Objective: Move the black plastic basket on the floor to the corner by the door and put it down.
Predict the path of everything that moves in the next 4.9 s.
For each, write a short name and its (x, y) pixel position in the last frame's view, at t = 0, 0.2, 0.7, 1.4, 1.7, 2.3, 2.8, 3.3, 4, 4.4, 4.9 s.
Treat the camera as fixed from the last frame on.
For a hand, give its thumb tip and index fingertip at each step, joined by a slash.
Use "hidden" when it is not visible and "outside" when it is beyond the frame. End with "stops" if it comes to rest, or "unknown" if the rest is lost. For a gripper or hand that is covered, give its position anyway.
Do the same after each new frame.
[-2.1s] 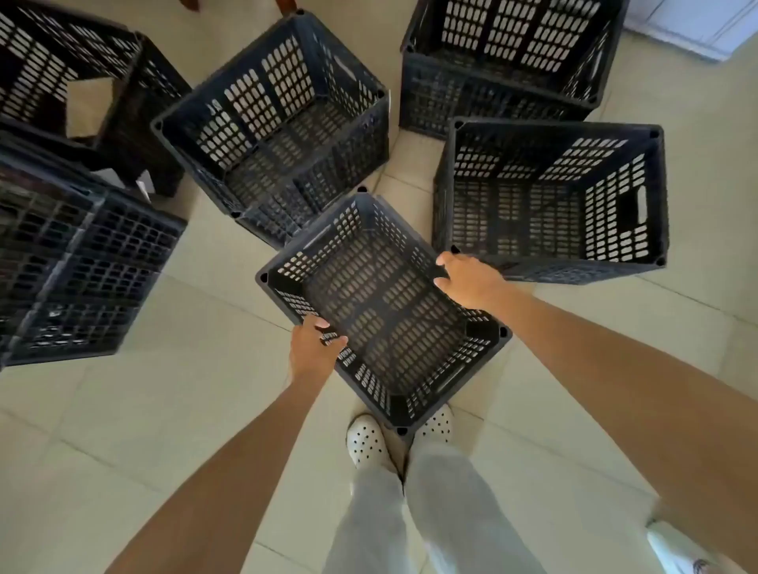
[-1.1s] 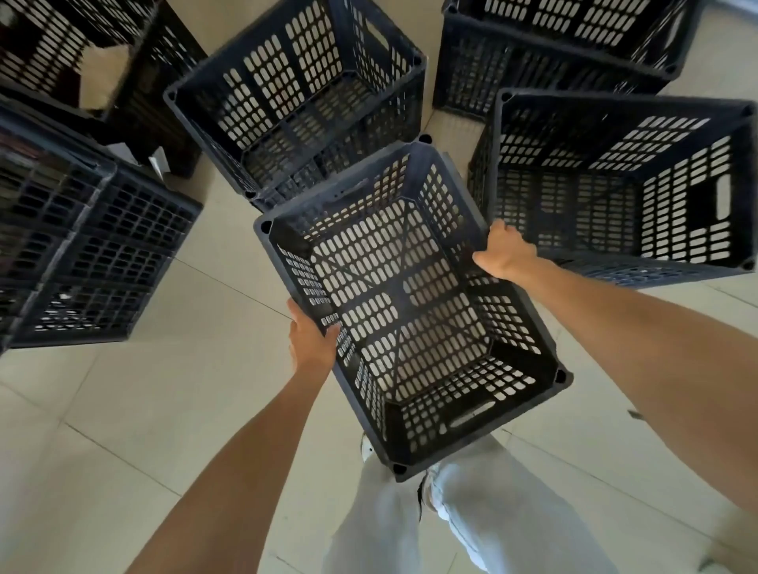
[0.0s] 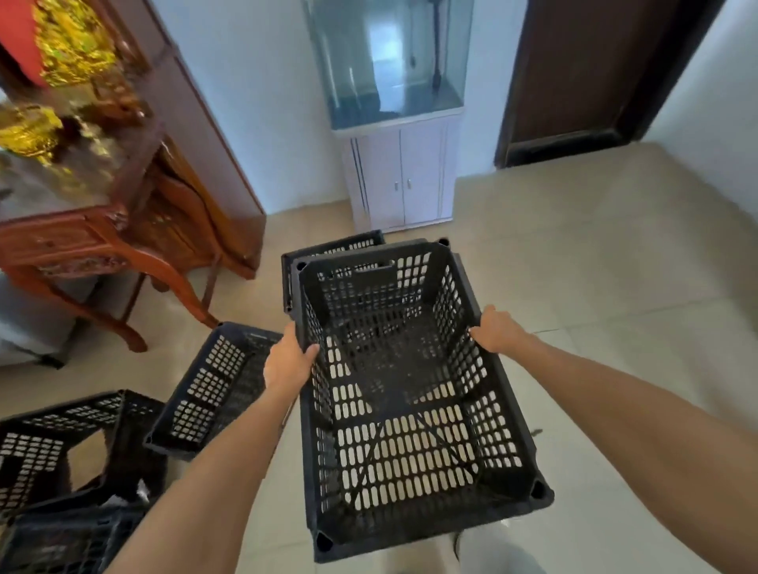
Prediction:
black plastic basket: (409, 396) (456, 363) (554, 263) (656, 180) (708, 165) (755, 126) (753, 129) (750, 159) (715, 203) (709, 213) (712, 210)
left hand: (316, 343)/(295, 326) (371, 290)/(354, 269) (490, 182)/(486, 173) (637, 85)/(638, 78) (703, 66)/(702, 62) outside/(750, 31) outside/(748, 49) (746, 98)/(736, 91) (709, 156)/(698, 152) (703, 168)/(690, 164) (713, 161)/(699, 164)
right hand: (474, 327)/(488, 317) (534, 302)/(545, 297) (651, 208)/(661, 204) outside outside outside outside outside outside outside outside

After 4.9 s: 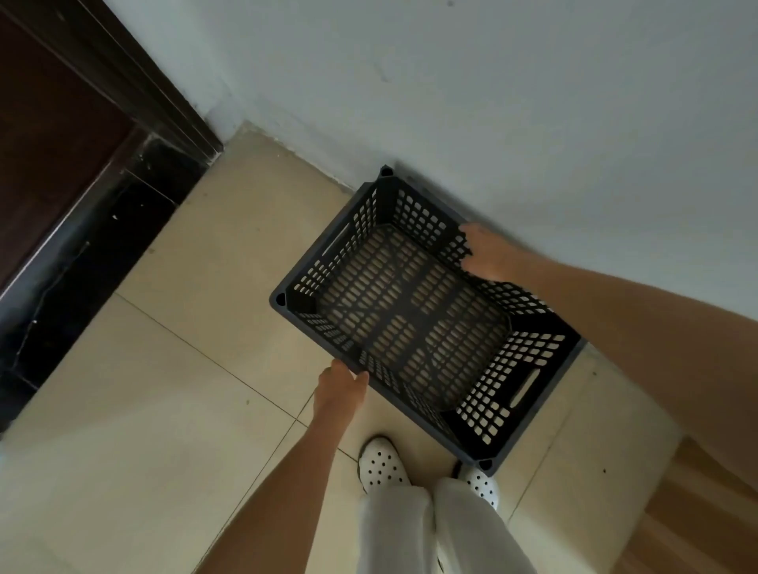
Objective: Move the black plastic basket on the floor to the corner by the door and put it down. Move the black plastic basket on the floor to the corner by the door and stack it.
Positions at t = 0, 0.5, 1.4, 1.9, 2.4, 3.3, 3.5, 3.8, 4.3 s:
black plastic basket: (424, 320) (429, 358) stops
left hand: (365, 371)/(344, 362) (262, 438)/(257, 387) unknown
right hand: (462, 259)/(462, 224) (404, 316)/(391, 264) unknown

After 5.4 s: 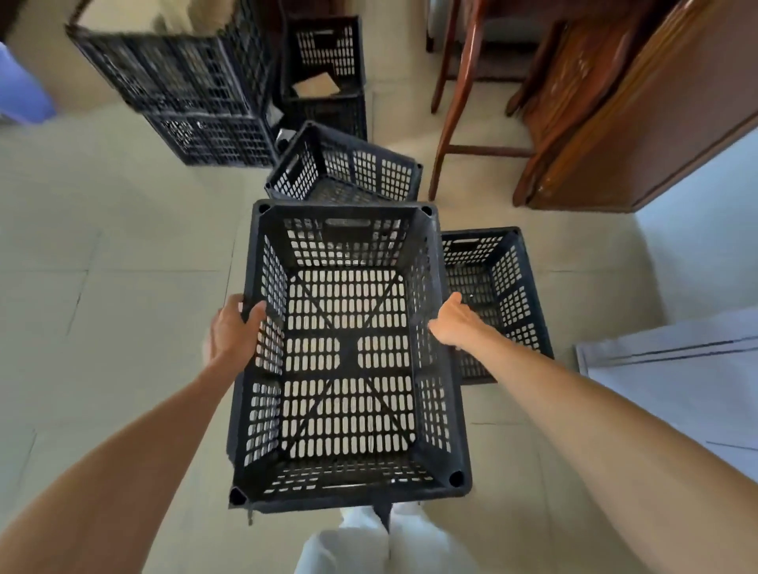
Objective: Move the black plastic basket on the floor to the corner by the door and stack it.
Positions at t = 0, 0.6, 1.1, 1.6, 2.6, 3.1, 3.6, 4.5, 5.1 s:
black plastic basket: (349, 355) (429, 297) (513, 404) outside outside hidden outside outside outside
left hand: (261, 300)/(244, 296) (365, 189)/(352, 173) (525, 278)/(519, 263) outside unknown
right hand: (437, 323)/(455, 299) (561, 303)/(559, 321) (649, 515)/(637, 523) outside unknown

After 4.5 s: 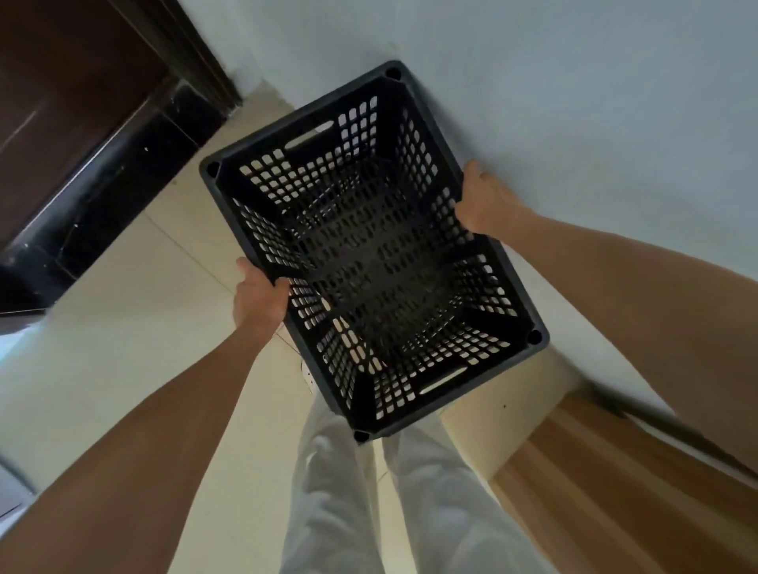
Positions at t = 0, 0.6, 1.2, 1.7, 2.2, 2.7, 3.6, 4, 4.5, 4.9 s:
black plastic basket: (373, 254) (385, 243) (385, 247) (389, 252) stops
left hand: (281, 279)/(257, 272) (293, 284)/(272, 282) (296, 275)/(267, 291) (389, 361)/(404, 334) (397, 368)/(418, 336) (404, 328)/(434, 293) (470, 264)/(526, 220) (412, 221)/(457, 189) (268, 170)/(264, 110) (274, 176)/(268, 106)
right hand: (464, 201)/(473, 168) (460, 187)/(455, 149) (461, 231)/(450, 168) (435, 359)/(455, 320) (435, 358)/(457, 326) (451, 342)/(479, 306) (506, 304)/(539, 260) (477, 286)/(488, 229) (306, 159)/(287, 87) (306, 175)/(285, 88)

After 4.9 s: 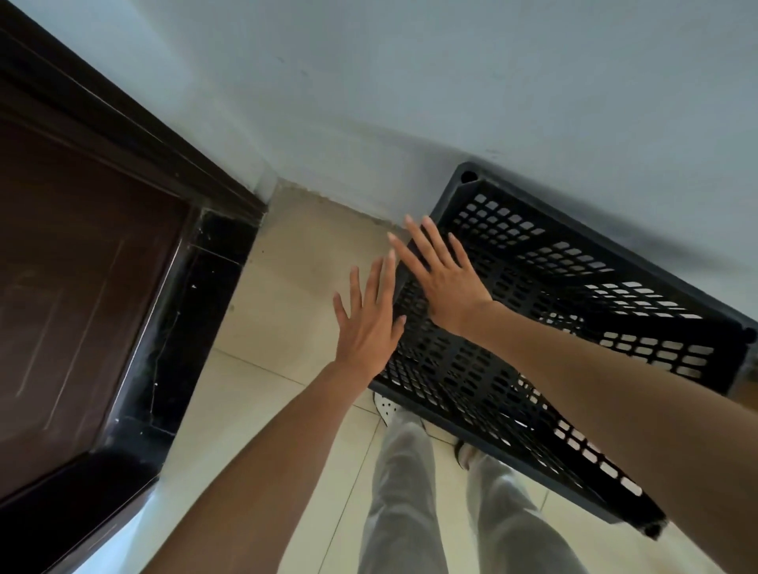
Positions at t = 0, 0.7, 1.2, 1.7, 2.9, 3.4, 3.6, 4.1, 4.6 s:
left hand: (405, 317)/(386, 258) (370, 346)/(352, 264) outside outside outside outside outside outside outside
right hand: (433, 302)/(399, 235) (464, 326)/(413, 268) outside outside outside outside outside outside outside

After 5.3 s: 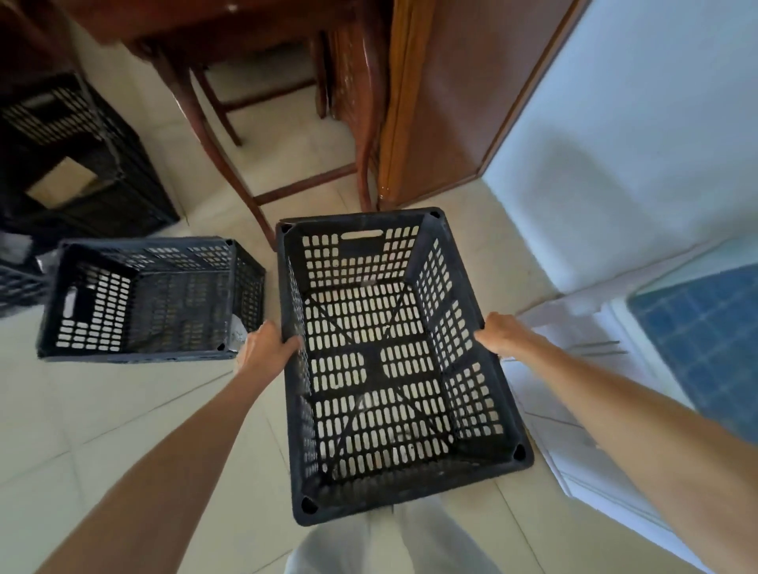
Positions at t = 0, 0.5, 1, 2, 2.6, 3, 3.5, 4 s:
black plastic basket: (393, 361) (391, 373) (445, 533) outside hidden hidden hidden hidden
left hand: (298, 337)/(279, 344) (289, 295)/(275, 292) (407, 421)/(378, 421) outside unknown
right hand: (482, 336)/(488, 342) (507, 381)/(509, 393) outside unknown

